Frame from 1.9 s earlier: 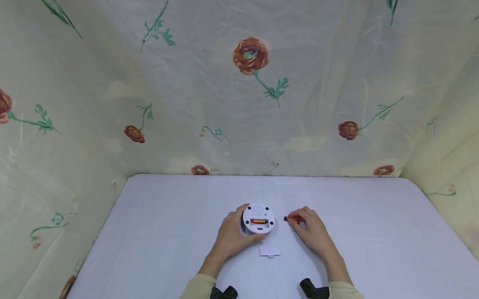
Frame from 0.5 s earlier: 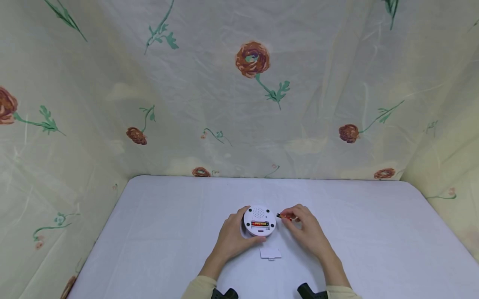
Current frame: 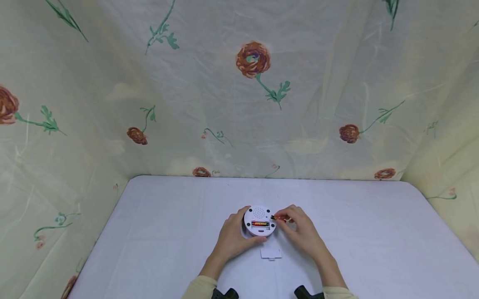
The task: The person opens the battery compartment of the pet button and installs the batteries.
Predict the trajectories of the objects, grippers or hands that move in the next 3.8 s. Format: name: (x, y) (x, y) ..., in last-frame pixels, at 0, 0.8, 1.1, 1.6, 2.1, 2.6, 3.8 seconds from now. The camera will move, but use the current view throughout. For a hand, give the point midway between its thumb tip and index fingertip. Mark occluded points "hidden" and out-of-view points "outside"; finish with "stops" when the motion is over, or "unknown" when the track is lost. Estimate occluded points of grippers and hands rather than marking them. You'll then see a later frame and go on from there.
red and black battery: (280, 218) (274, 221) (272, 222) (268, 223) (265, 223) (262, 224) (261, 226)
right hand: (282, 215) (276, 217) (274, 218) (271, 219) (268, 220) (266, 220) (264, 207)

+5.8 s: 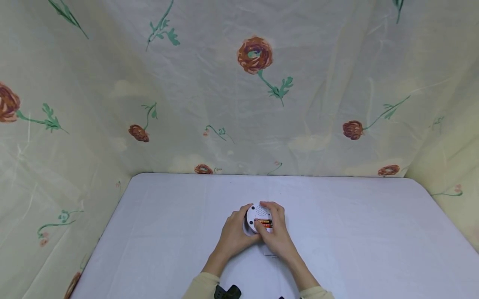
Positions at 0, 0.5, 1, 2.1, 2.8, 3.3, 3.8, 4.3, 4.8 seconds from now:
white battery cover: (271, 252) (271, 252) (271, 252) (273, 250) (276, 244) (279, 242) (277, 235) (271, 230) (266, 226)
right hand: (266, 209) (268, 207) (284, 208) (279, 245) (281, 239) (284, 237) (281, 231) (275, 226) (271, 224)

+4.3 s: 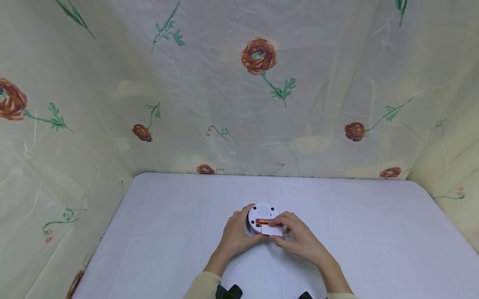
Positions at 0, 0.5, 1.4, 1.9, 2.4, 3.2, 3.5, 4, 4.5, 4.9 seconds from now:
white battery cover: (272, 230) (268, 226) (266, 224) (266, 224) (265, 223) (265, 223) (264, 224) (264, 224) (264, 224) (262, 219)
right hand: (276, 226) (273, 224) (271, 222) (271, 222) (273, 223) (274, 210) (277, 210) (277, 210) stops

